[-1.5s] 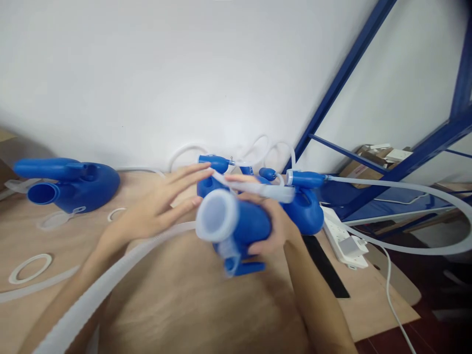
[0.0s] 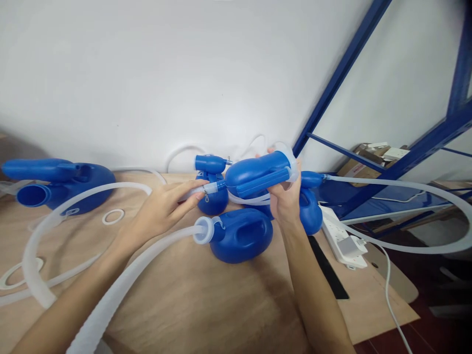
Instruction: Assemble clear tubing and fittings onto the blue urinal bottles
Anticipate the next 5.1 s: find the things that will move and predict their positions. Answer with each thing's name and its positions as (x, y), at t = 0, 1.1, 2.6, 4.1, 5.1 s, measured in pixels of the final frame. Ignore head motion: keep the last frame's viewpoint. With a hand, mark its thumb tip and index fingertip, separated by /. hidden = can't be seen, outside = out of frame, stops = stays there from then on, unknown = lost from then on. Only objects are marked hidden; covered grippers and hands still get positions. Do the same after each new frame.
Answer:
blue receiver cup with handle: (258, 174) (247, 212) (245, 208) (254, 207) (264, 188)
clear corrugated tube with cap: (41, 234) (61, 223) (31, 242) (20, 240) (84, 222)
left hand: (204, 193)/(210, 184) (193, 196)/(174, 222) (192, 203)/(199, 199) (196, 202)/(187, 213) (195, 176)/(203, 182)
right hand: (262, 184)/(280, 162) (242, 232)/(261, 204) (243, 225)/(251, 205) (246, 230)/(266, 205) (247, 204)/(277, 183)

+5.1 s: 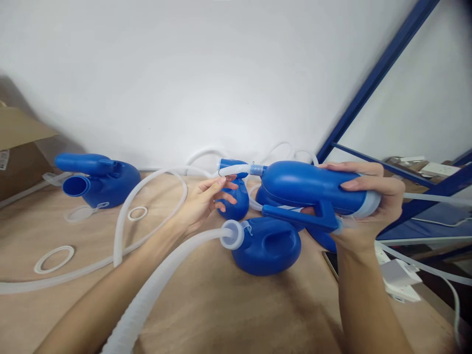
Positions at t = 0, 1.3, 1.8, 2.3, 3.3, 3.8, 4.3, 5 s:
blue receiver cup with handle: (317, 189) (277, 187) (280, 189) (280, 187) (276, 186) (271, 187) (270, 190) (275, 188)
clear corrugated tube with cap: (125, 211) (117, 209) (103, 224) (79, 221) (96, 230) stops
left hand: (229, 176)/(234, 182) (227, 172)/(225, 179) (227, 179)/(231, 201) (224, 179)/(228, 196) (217, 186)/(227, 183) (216, 187)/(226, 191) (221, 183)/(218, 204) (228, 184)/(211, 208)
right hand: (292, 206)/(337, 183) (268, 209)/(299, 185) (273, 212)/(304, 185) (285, 214)/(302, 180) (291, 201)/(298, 172) (287, 201)/(293, 173) (268, 216)/(297, 190) (281, 206)/(294, 179)

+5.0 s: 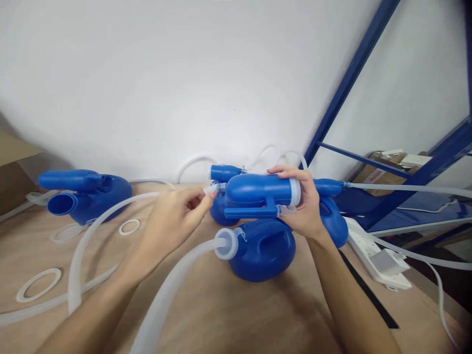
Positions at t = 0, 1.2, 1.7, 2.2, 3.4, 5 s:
blue receiver cup with handle: (260, 191) (275, 221) hidden hidden (192, 176) (190, 178)
blue urinal bottle: (262, 251) (258, 259) hidden hidden (187, 209) (171, 216)
clear corrugated tube with cap: (81, 246) (103, 249) hidden hidden (161, 143) (161, 143)
blue urinal bottle: (99, 200) (99, 200) (99, 200) (99, 200) (99, 200) (198, 268)
blue receiver cup with handle: (72, 180) (72, 180) (72, 180) (72, 180) (72, 180) (182, 231)
small white ring: (129, 226) (129, 226) (129, 226) (129, 226) (63, 205) (137, 250)
left hand: (215, 191)/(201, 215) (248, 202)/(253, 199) (101, 150)/(111, 147) (107, 223)/(113, 220) (76, 203)/(62, 191) (150, 249)/(154, 235)
right hand: (267, 208)/(277, 181) (277, 230)/(267, 219) unknown

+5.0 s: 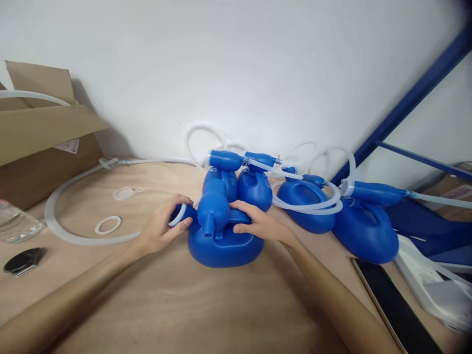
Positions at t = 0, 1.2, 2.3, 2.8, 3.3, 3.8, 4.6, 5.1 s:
blue receiver cup with handle: (213, 207) (230, 204) (237, 201) (241, 200) (238, 196) (241, 196) (240, 200) (236, 205)
small white ring: (178, 214) (188, 212) (185, 218) (183, 222) (182, 220) (184, 224) (182, 241) (182, 241)
large white ring: (108, 225) (108, 225) (110, 223) (167, 192) (221, 179) (220, 185) (221, 184) (212, 195)
clear lid with strap: (124, 194) (124, 194) (124, 194) (124, 194) (124, 194) (124, 194) (124, 194) (133, 191)
left hand: (188, 216)/(191, 205) (191, 182)/(207, 182) (130, 211)/(130, 205) (172, 197)/(169, 188) (223, 185)/(216, 178) (224, 194)/(227, 176) (161, 189)/(155, 177) (143, 193)/(131, 185)

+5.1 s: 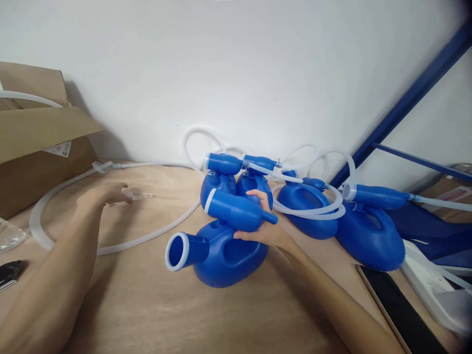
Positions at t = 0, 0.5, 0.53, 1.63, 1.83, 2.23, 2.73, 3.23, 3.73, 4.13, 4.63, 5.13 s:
blue receiver cup with handle: (236, 210) (235, 208) (236, 209) (242, 207) (229, 191) (238, 203) (236, 205) (227, 211) (230, 225) (229, 225) (233, 224) (232, 220)
small white ring: (177, 252) (174, 249) (174, 250) (180, 262) (178, 256) (181, 259) stops
large white ring: (210, 202) (213, 194) (213, 194) (221, 195) (203, 180) (205, 186) (208, 194) (197, 205) (202, 219) hidden hidden hidden
clear lid with strap: (127, 196) (193, 182) (200, 185) (224, 195) (205, 181) (211, 185) hidden (199, 205) hidden hidden hidden hidden
left hand: (137, 198)/(125, 189) (203, 187)/(205, 174) (207, 191)/(212, 175) (228, 199)/(232, 172) (219, 183)/(223, 173) (219, 166)/(225, 179) (208, 187)/(222, 180) (200, 163)/(222, 152) (210, 192)/(229, 147) (215, 170)/(232, 164) (224, 193)/(238, 170) (222, 192)/(237, 183)
right hand: (233, 238)/(242, 194) (233, 233)/(242, 195) (233, 233)/(243, 195) (234, 228)/(240, 193) (231, 233)/(236, 187) (244, 221)/(246, 197) (249, 209)/(237, 222) (236, 217)/(226, 201) (240, 219)/(226, 204) (229, 231)/(223, 203) (243, 219)/(228, 206) (239, 214)/(225, 202)

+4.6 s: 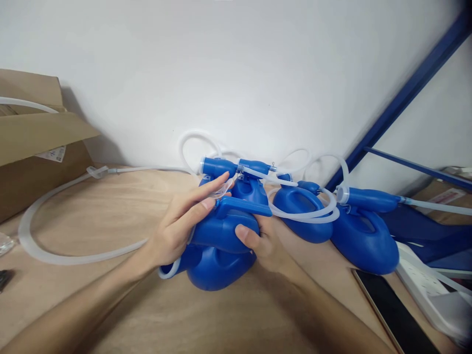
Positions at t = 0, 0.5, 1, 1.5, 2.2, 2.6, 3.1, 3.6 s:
blue receiver cup with handle: (223, 229) (223, 225) (222, 227) (219, 227) (215, 229) (212, 228) (212, 230) (221, 217)
large white ring: hidden hidden hidden hidden hidden hidden (178, 229) (189, 213)
clear lid with strap: (192, 230) (195, 209) (191, 209) (190, 209) (181, 229) (182, 224) (177, 229) (188, 213)
left hand: (214, 198)/(229, 175) (212, 197)/(228, 188) (210, 196)/(217, 200) (214, 197)/(220, 194) (198, 197)/(215, 197) (206, 188)/(211, 199) (216, 197)/(205, 197) (210, 196)/(215, 184)
right hand: (233, 225)/(220, 211) (231, 219)/(218, 207) (230, 220)/(219, 207) (226, 217)/(214, 208) (222, 217)/(211, 207) (220, 215)/(207, 210) (220, 214)/(208, 209) (228, 208)/(218, 200)

